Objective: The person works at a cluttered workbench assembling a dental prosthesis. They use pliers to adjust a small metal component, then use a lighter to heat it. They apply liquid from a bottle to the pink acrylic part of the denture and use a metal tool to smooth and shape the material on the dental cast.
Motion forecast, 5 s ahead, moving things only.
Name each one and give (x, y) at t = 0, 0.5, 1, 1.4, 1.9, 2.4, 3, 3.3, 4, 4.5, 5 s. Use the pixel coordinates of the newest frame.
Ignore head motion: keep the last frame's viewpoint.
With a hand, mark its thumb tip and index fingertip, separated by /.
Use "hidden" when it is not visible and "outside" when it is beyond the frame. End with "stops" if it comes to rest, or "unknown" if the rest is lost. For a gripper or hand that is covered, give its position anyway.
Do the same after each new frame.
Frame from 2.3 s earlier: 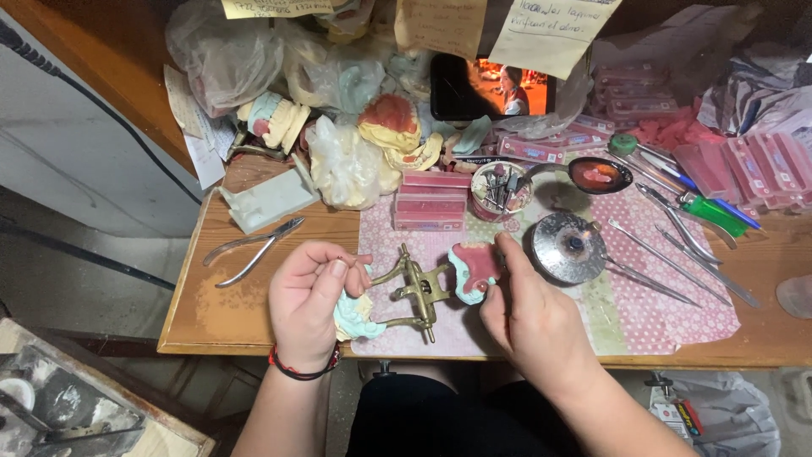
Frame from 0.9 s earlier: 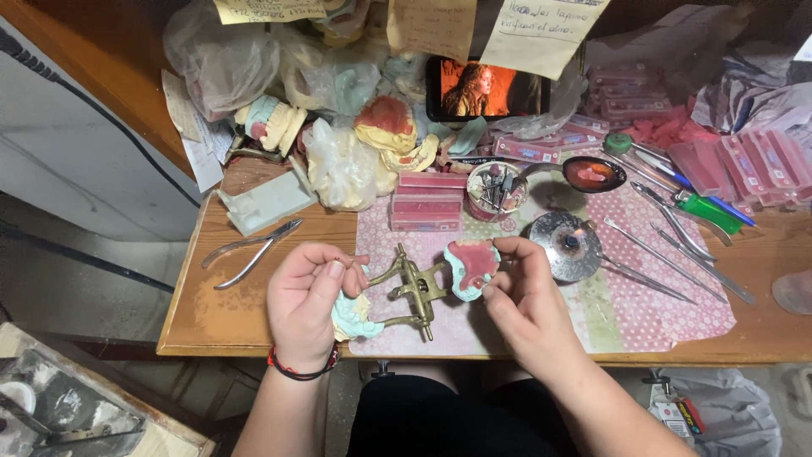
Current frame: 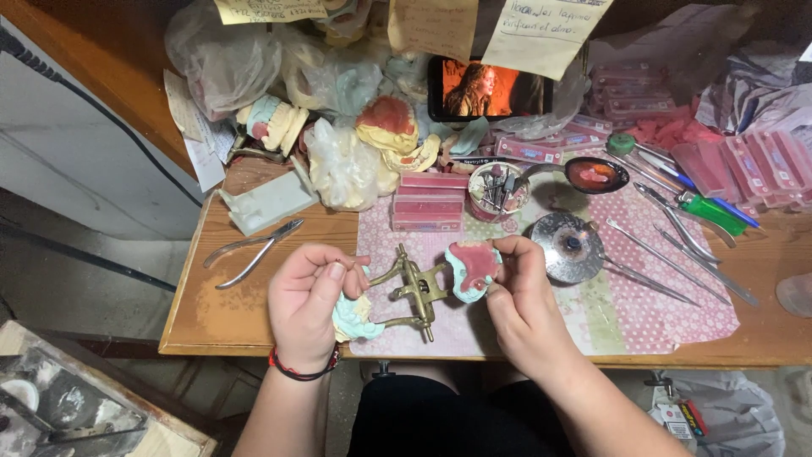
brass articulator with dental casts: (415, 292) (435, 292) (474, 300) (465, 291) (459, 283) stops
left hand: (339, 265)/(348, 268) (342, 264)/(349, 267) (353, 251)/(359, 250) (321, 246)/(330, 246) (323, 240)/(330, 241) stops
right hand: (498, 285)/(495, 250) (594, 299)/(576, 270) (657, 172)/(650, 174) (633, 159)/(622, 159) (636, 152)/(613, 161) (620, 162)/(632, 158) (641, 151)/(623, 155) (629, 154)/(620, 156) (630, 159)/(630, 158) (636, 151)/(626, 160) (629, 157)/(628, 151)

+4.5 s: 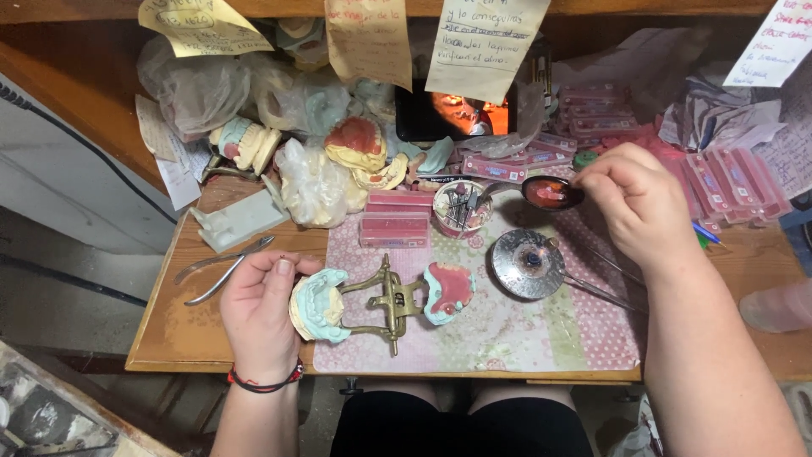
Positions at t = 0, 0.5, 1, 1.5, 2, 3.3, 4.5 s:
brass articulator with dental casts: (391, 302) (391, 302) (392, 302) (380, 288) stops
small metal wire clasp: (284, 255) hidden hidden hidden (409, 322) (427, 311) hidden
left hand: (286, 262)/(291, 260) (287, 262)/(294, 260) (292, 262)/(297, 257) (322, 281)/(326, 279) (398, 326)/(398, 315) (417, 304)/(421, 310) (412, 311)/(405, 318)
right hand: (588, 172)/(580, 181) (581, 178)/(580, 173) (579, 183)/(591, 179) (587, 187)/(592, 159) (423, 338)/(417, 318) (436, 323)/(444, 328) (511, 311)/(515, 336)

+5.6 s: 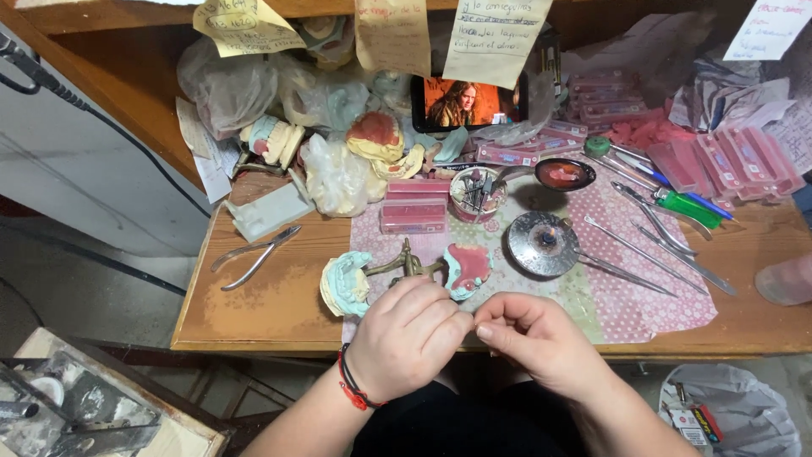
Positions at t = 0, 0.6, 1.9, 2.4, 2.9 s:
small metal wire clasp: (473, 322) (472, 297) (477, 283) stops
left hand: (460, 313)/(464, 318) (464, 299)/(458, 278) (466, 294)/(468, 276) stops
right hand: (479, 329)/(476, 333) (481, 299)/(488, 308) (488, 284)/(493, 265) (492, 280)/(486, 267) (485, 287)/(485, 269)

